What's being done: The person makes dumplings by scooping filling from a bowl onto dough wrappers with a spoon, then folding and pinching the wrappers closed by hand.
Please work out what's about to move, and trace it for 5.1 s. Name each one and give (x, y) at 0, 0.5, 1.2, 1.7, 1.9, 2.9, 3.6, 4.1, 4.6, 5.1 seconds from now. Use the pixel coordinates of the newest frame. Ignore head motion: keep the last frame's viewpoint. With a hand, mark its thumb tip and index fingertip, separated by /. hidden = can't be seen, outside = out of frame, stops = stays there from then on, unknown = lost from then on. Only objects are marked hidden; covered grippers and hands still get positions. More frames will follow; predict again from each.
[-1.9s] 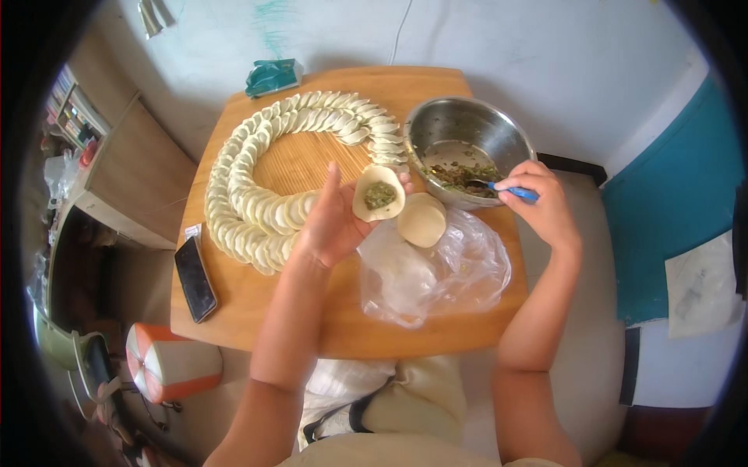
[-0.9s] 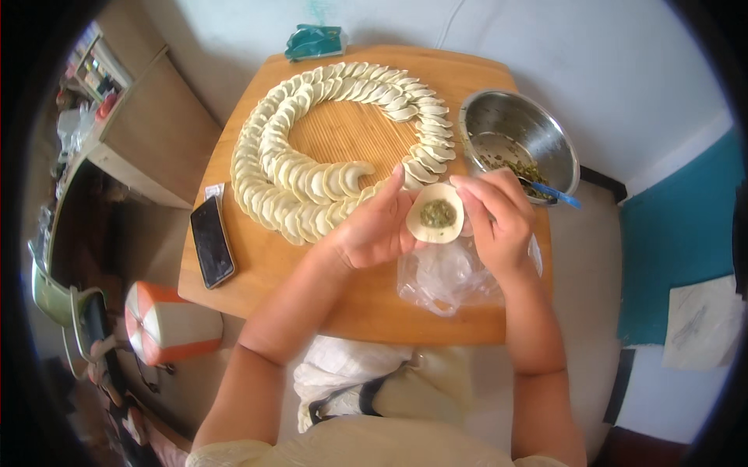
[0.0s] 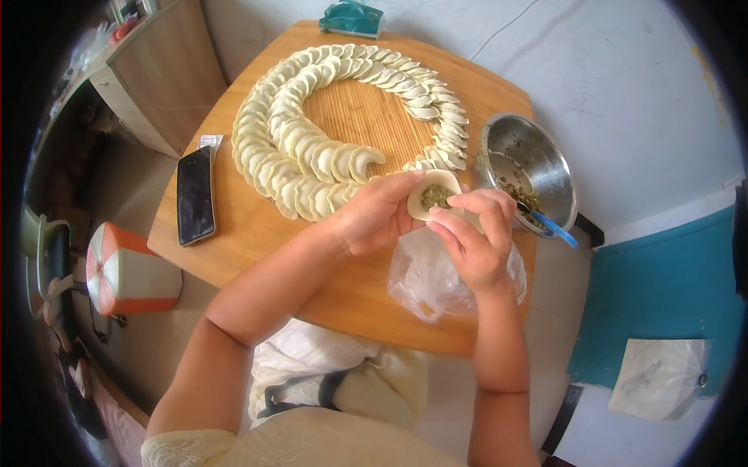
dumpling wrapper with green filling: (434, 195) (444, 201) (442, 204) (437, 204) (440, 209) (446, 199) (443, 204) (445, 208) stops
left hand: (419, 173)/(449, 185) (432, 189)/(452, 193) (451, 230)/(454, 186) (444, 220)/(450, 192) (447, 227)/(453, 196) (434, 213)/(450, 182) unknown
right hand: (437, 221)/(442, 213) (456, 204)/(463, 200) (461, 214)/(469, 209) (456, 213)/(464, 204) (459, 217)/(464, 211) (463, 223)/(476, 200) (470, 218)/(480, 209) (466, 217)/(475, 212) (459, 224)/(467, 214) (458, 223)/(464, 211)

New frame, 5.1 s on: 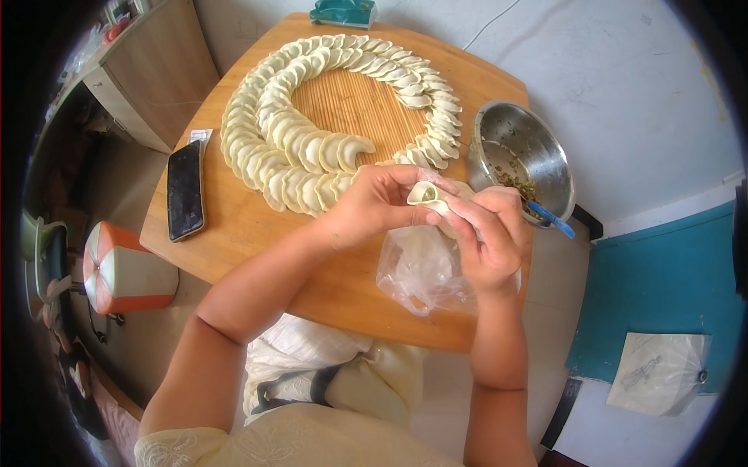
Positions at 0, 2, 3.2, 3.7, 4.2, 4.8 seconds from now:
dumpling wrapper with green filling: (429, 197) (435, 173) (488, 168) (483, 167) (475, 167) (445, 196)
left hand: (434, 223)/(450, 188) (402, 178)/(408, 167) (410, 250)/(410, 239) (400, 241)/(386, 211) (388, 234)/(386, 233) (422, 207)/(424, 179)
right hand: (449, 212)/(455, 199) (439, 191)/(444, 165) (487, 189)/(496, 157) (483, 186)/(490, 156) (473, 188)/(482, 155) (440, 218)/(454, 183)

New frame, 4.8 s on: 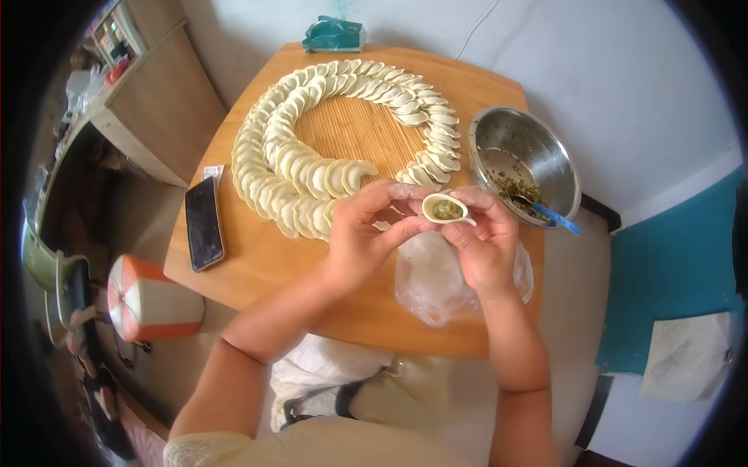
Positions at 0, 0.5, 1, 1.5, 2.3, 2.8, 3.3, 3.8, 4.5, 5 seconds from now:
dumpling wrapper with green filling: (445, 210) (444, 212) (443, 212) (442, 211) (444, 219) (439, 219) (432, 214) (429, 212) (420, 208) (418, 209)
left hand: (425, 223)/(423, 196) (420, 216)/(423, 203) (424, 221)/(428, 197) (421, 218)/(426, 201) (418, 217)/(425, 202) (420, 216)/(422, 205) (414, 199)/(416, 196) stops
right hand: (443, 232)/(452, 197) (437, 234)/(446, 198) (438, 229)/(444, 197) (436, 229)/(450, 199) (428, 230)/(442, 207) (426, 228)/(438, 203) (430, 223)/(437, 203) (430, 221)/(436, 194) (418, 224)/(422, 200) (416, 227)/(416, 209)

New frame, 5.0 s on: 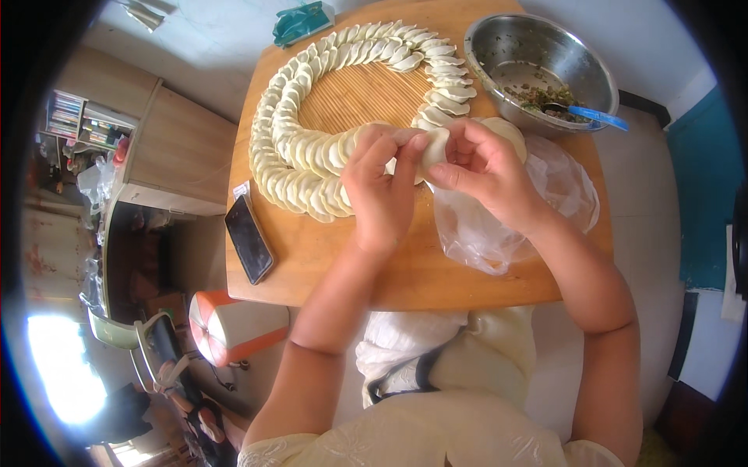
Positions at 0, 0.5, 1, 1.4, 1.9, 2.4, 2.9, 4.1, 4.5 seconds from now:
dumpling wrapper with green filling: (434, 151) (429, 153) (427, 150) (448, 128) (454, 124) (455, 126) (441, 130) (439, 135) (444, 137)
left hand: (419, 141)/(418, 138) (418, 139)/(418, 136) (405, 124)/(418, 128) (435, 145)/(432, 166) (433, 146)/(440, 172) (430, 143)/(440, 174) (447, 145)/(439, 134) (448, 149)/(454, 136) (453, 152)/(457, 133)
right hand: (436, 171)/(433, 152) (436, 171)/(431, 154) (437, 161)/(429, 150) (457, 132)/(450, 117) (459, 137)/(452, 115) (460, 134)/(455, 112) (466, 125)/(445, 115) (471, 133)/(477, 138) (470, 129)/(476, 132)

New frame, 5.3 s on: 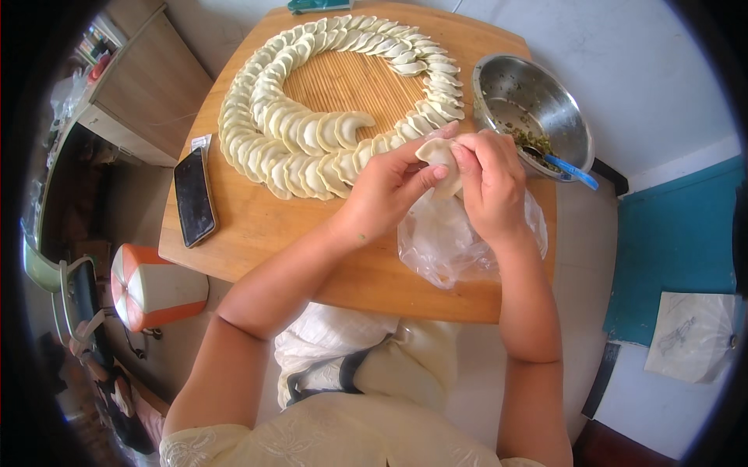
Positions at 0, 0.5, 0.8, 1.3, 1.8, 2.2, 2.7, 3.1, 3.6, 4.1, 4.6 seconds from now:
dumpling wrapper with green filling: (441, 162) (445, 171) (448, 170) (443, 173) (440, 166) (432, 140) (430, 136) (424, 130) (437, 150) (445, 174) (439, 191)
left hand: (447, 168)/(450, 130) (445, 167)/(450, 173) (443, 160)/(450, 172) (438, 163)/(447, 173) (435, 157)/(444, 167) (418, 137)/(432, 130) (425, 140)/(433, 127) (420, 137)/(429, 124) (437, 159)/(444, 143) (441, 168)/(446, 145) (441, 177)/(440, 181)
right hand: (460, 148)/(465, 151) (459, 150)/(464, 148) (462, 149)/(469, 150) (457, 154)/(459, 151) (470, 137)/(470, 144) (438, 161)/(449, 179) (437, 159)/(454, 179) (431, 162)/(442, 179) (457, 148)/(463, 146) (459, 151)/(463, 151) (448, 163)/(449, 154)

